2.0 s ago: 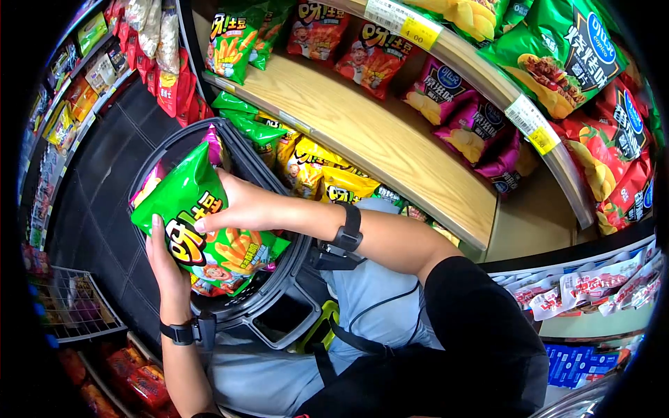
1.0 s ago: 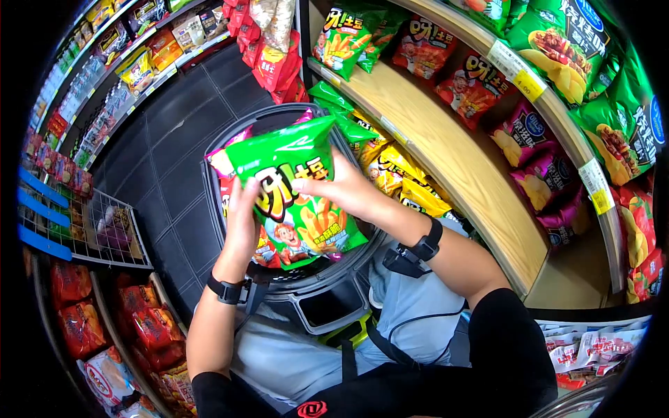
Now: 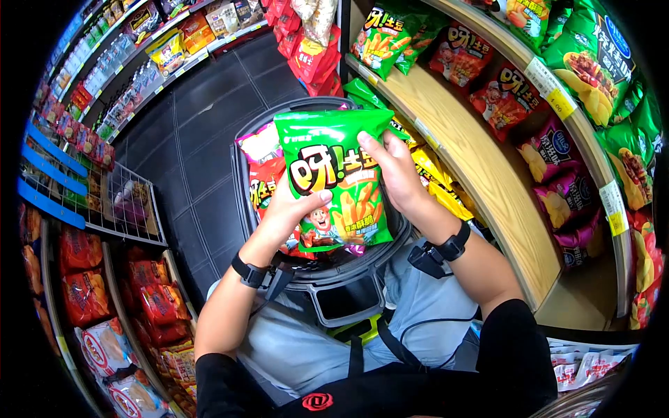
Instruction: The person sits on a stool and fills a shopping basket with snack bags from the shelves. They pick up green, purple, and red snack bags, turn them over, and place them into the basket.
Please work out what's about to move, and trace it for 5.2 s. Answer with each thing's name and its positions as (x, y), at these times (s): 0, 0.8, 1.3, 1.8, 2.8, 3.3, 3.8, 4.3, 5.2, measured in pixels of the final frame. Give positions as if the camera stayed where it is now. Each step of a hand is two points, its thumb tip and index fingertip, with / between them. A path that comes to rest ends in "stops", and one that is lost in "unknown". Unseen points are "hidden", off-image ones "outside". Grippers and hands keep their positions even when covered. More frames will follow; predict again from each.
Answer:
green potato stick snack bag: (337, 178) (324, 169) (355, 134) (324, 139) (263, 146) (238, 186) stops
red potato stick snack bag: (266, 190) (266, 190) (266, 190) (266, 190) (266, 190) (266, 190) (291, 217) (293, 225) (305, 203)
left hand: (331, 190)/(323, 159) (312, 176)/(309, 151) (301, 168)/(302, 152) (310, 178)/(305, 157) (248, 150)/(261, 153) (249, 168)/(251, 159) (271, 188)/(266, 172) (276, 198)/(281, 192) (279, 164)/(290, 161)
right hand: (362, 131)/(355, 122) (333, 174)/(334, 136) (370, 123)/(365, 114) (353, 141)/(361, 118) (342, 164)/(339, 161) (338, 174)/(337, 172) (337, 181)/(340, 177) (337, 184)/(339, 181) (320, 196)/(327, 141)

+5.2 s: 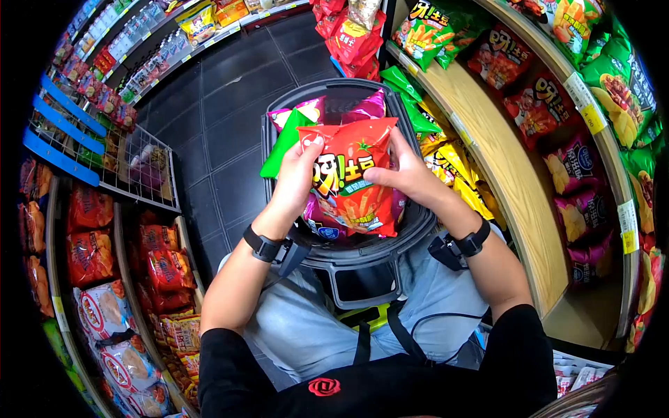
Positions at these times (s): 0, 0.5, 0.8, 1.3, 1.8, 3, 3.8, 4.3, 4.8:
red potato stick snack bag: (350, 176) (362, 178) (361, 177) (361, 174) (344, 150) (489, 72) (489, 66) (491, 67) (493, 60)
left hand: (319, 136)/(330, 135) (351, 160)/(353, 139) (347, 152)/(349, 136) (344, 149)/(345, 136) (299, 124)/(321, 120) (300, 125)/(322, 128) (294, 127)/(313, 127) (298, 123)/(318, 126) (292, 123)/(312, 125)
right hand: (362, 172)/(371, 120) (382, 135)/(372, 129) (390, 126)/(374, 125) (407, 117)/(385, 120) (365, 164)/(367, 132) (479, 78)/(488, 92) (484, 82)/(485, 89) (483, 83)/(484, 90) (488, 81)/(487, 83)

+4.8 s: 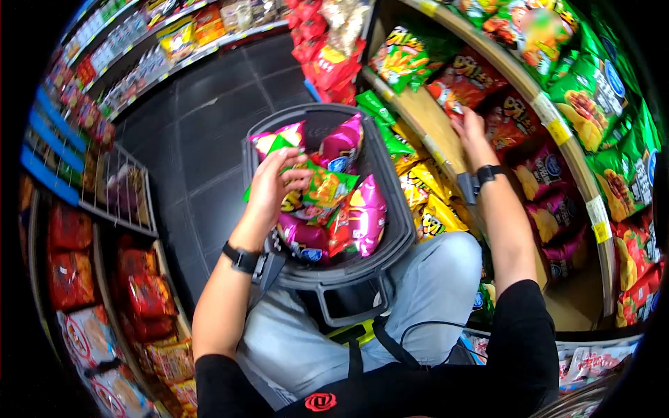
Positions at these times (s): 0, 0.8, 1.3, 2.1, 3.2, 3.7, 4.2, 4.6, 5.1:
green potato stick snack bag: (314, 188) (295, 178) (304, 179) (295, 183) stops
purple potato chip bag: (367, 215) (362, 219) (366, 217) (362, 225) (368, 189) (347, 163) (385, 166) (520, 176) (529, 182)
left hand: (281, 148)/(299, 150) (309, 183)/(306, 178) (339, 204)/(338, 195) (360, 223)/(346, 196) (378, 216)/(352, 174) (355, 181)/(341, 160) (361, 192)/(355, 157) (350, 187)/(350, 162) (352, 190)/(356, 169)
right hand: (459, 102)/(458, 105) (346, 230)/(345, 213) (370, 180)/(368, 170) (368, 190)/(365, 186) (377, 149)/(378, 146) (388, 144)/(419, 109) (414, 177)/(425, 141) (530, 179)/(533, 182) (533, 190)/(559, 192)

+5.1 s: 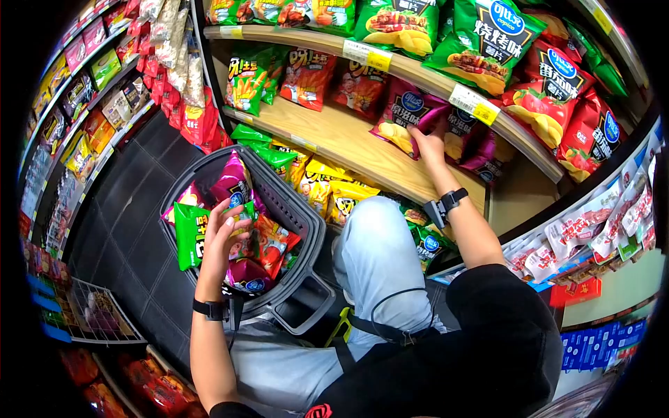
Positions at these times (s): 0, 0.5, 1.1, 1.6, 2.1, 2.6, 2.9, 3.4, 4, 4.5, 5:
green potato stick snack bag: (197, 234) (197, 234) (197, 234) (197, 234) (197, 234) (197, 234) (197, 234) (197, 234) (197, 234) (195, 236) (209, 211)
purple potato chip bag: (408, 118) (410, 116) (460, 151) (473, 161) (460, 165) (476, 167) (478, 167) (490, 164) (492, 177) stops
left hand: (230, 215)/(232, 198) (225, 216)/(227, 199) (229, 214)/(234, 198) (225, 216)/(231, 199) (229, 217)/(234, 200) (231, 218)/(238, 202) (232, 218)/(238, 201) (233, 218)/(240, 203) (206, 210)/(210, 203) (240, 267)/(243, 254) (237, 244)/(233, 241)
right hand: (408, 123)/(439, 110) (404, 132)/(422, 126) (464, 163)/(479, 155) (477, 165)/(502, 173) (462, 140)/(503, 128) (474, 162)/(510, 141) (475, 160)/(522, 151) (485, 154)/(531, 159) (393, 158)/(397, 141) (236, 223)/(235, 222) (248, 192)/(244, 200)

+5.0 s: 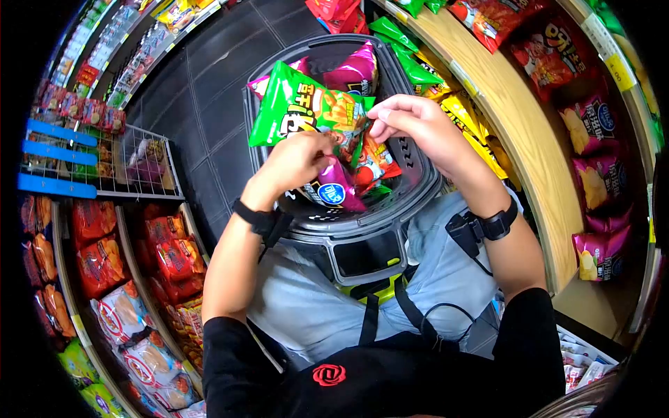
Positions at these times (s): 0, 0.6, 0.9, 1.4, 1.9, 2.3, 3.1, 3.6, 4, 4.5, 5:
green potato stick snack bag: (310, 112) (381, 176) (381, 176) (381, 176) (381, 176) (381, 176) (381, 176) (381, 176) (381, 176) (335, 155) (352, 157)
purple potato chip bag: (328, 186) (346, 120) (353, 122) (360, 103) (381, 84) (578, 142) (598, 194) stops
left hand: (330, 158)/(327, 153) (286, 97)/(287, 102) (286, 91)/(293, 92) (338, 126)/(336, 97) (312, 107)/(330, 91) (316, 101)/(344, 94) (322, 107)/(351, 103) (322, 109)/(350, 105) (325, 113)/(345, 105) (298, 103)/(295, 93) (343, 114)/(336, 91)
right hand: (382, 109)/(369, 115) (363, 142)/(384, 80) (363, 143)/(374, 88) (377, 113)/(399, 68) (405, 91)/(416, 54) (601, 155)/(596, 149) (591, 213)/(625, 227) (559, 210)/(587, 192) (560, 210)/(589, 193) (438, 158)/(447, 159) (366, 125)/(373, 125)

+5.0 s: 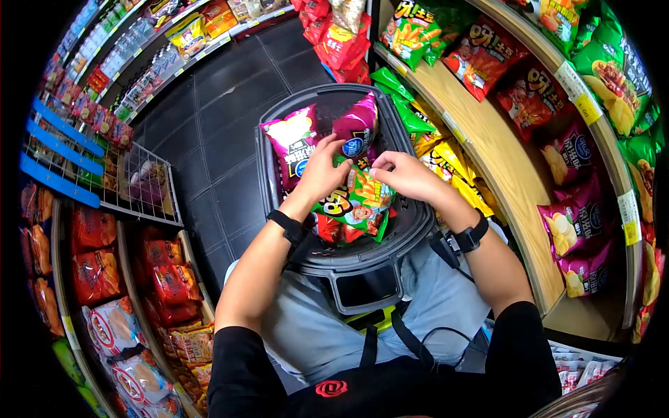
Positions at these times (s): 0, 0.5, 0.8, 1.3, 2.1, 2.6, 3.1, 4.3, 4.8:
purple potato chip bag: (355, 127) (354, 122) (355, 124) (358, 137) (355, 140) (356, 141) (356, 143) (366, 154) (357, 142)
left hand: (349, 160)/(343, 139) (348, 145)/(341, 119) (345, 149)/(342, 118) (339, 156)/(336, 131) (337, 167)/(334, 138) unknown
right hand: (370, 171)/(375, 170) (388, 169)/(394, 159) (398, 146)/(397, 137) unknown

